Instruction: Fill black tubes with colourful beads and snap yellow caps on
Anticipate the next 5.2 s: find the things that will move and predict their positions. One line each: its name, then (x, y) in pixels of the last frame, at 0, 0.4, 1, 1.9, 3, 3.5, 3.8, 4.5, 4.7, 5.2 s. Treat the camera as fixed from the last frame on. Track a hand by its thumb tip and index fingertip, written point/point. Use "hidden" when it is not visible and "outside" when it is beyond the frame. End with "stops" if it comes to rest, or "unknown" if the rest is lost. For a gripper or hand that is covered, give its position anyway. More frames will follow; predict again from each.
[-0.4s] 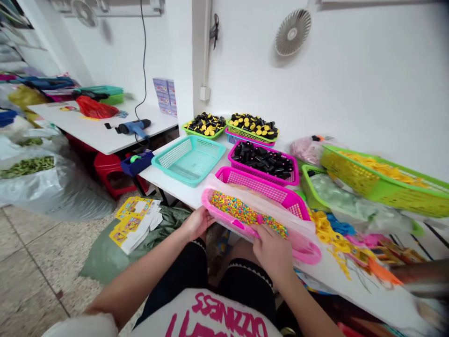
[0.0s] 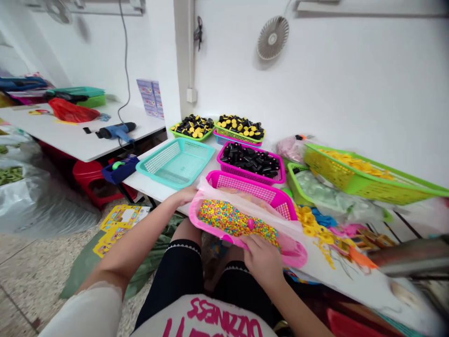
pink basket with bag of colourful beads: (246, 215) (241, 215) (240, 214) outside (228, 294) (218, 297) (222, 294) (222, 248) stops
left hand: (207, 198)/(205, 195) (196, 198)/(197, 202) (211, 193)/(208, 183) outside (185, 257)/(186, 241) (173, 267)/(171, 254) (178, 267)/(175, 253) (231, 180)/(233, 168) (229, 175)/(232, 164) (226, 179)/(232, 166)
right hand: (249, 244)/(238, 239) (282, 233)/(279, 233) (290, 216)/(293, 216) unknown

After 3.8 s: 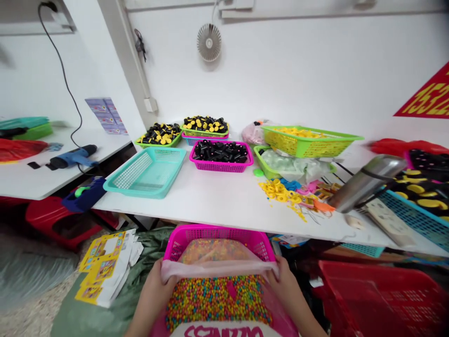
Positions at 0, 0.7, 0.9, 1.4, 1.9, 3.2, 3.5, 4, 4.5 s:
pink basket with bag of colourful beads: (221, 281) (223, 236) stops
black tube: hidden hidden hidden hidden hidden (229, 181) (229, 181) (221, 181) (217, 187)
black tube: hidden hidden hidden hidden hidden (240, 189) (236, 185) (235, 184) (231, 186)
left hand: (172, 273)/(167, 261) (206, 174)/(206, 163) (204, 171)/(205, 161) (203, 176)/(206, 162) (204, 175)/(206, 162) (223, 195)/(223, 179) (228, 189)/(229, 178) (222, 183)/(225, 181) (222, 195)/(225, 188)
right hand: (269, 267)/(270, 258) (240, 177)/(239, 171) (220, 157)/(219, 152) (206, 163)/(197, 154) (205, 159)/(202, 153) (234, 186)/(228, 179) (234, 189)/(231, 178) (235, 187)/(234, 181) (234, 193)/(230, 184)

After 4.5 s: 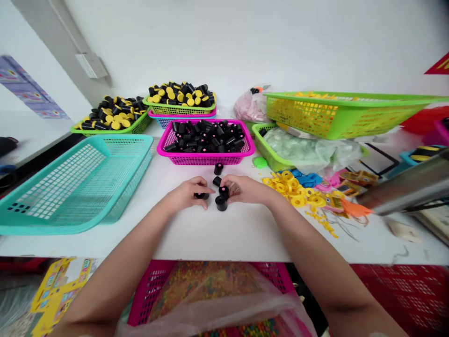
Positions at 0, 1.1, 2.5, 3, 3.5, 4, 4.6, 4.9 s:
black tube: (221, 203) (221, 203) (221, 203) (221, 203) (221, 203) (232, 200) (254, 192) (254, 193)
black tube: (201, 196) (210, 205) (210, 205) (210, 205) (210, 205) (220, 202) (244, 195) (244, 195)
black tube: (217, 181) (204, 177) (206, 192) (205, 193) (205, 193) (218, 188) (243, 185) (244, 185)
black tube: (219, 168) (219, 168) (218, 168) (221, 173) (219, 175) (220, 177) (247, 173) (247, 175)
black tube: (224, 192) (233, 179) (221, 187) (221, 187) (221, 187) (224, 188) (250, 182) (250, 184)
black tube: hidden hidden hidden (205, 145) (196, 184) (214, 178) (240, 176) (242, 176)
left hand: (210, 208)/(214, 194) (203, 182)/(211, 173) (202, 199)/(209, 179) (207, 149)/(208, 142) (196, 177)/(199, 176) (206, 169)/(211, 169) (229, 163)/(238, 158) (233, 162)/(236, 157)
right hand: (229, 203)/(222, 189) (224, 183)/(223, 178) (224, 174)/(221, 162) (221, 175)/(216, 169) (223, 169)/(217, 166) unknown

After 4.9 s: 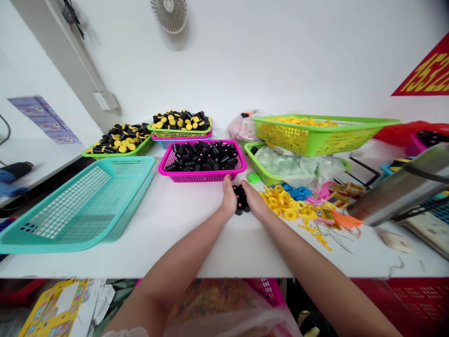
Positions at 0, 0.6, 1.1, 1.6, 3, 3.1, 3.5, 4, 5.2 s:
handful of black tubes: hidden hidden (210, 160) (199, 141) (202, 221) (197, 214) (203, 208) (212, 220) (219, 209)
left hand: (227, 179)/(230, 174) (221, 163)/(213, 152) (213, 161)/(210, 157) (210, 149)/(204, 140) (209, 204)/(227, 197) (203, 197)/(219, 191) (207, 191)/(206, 191) (214, 193)/(213, 202) (231, 217)/(221, 200)

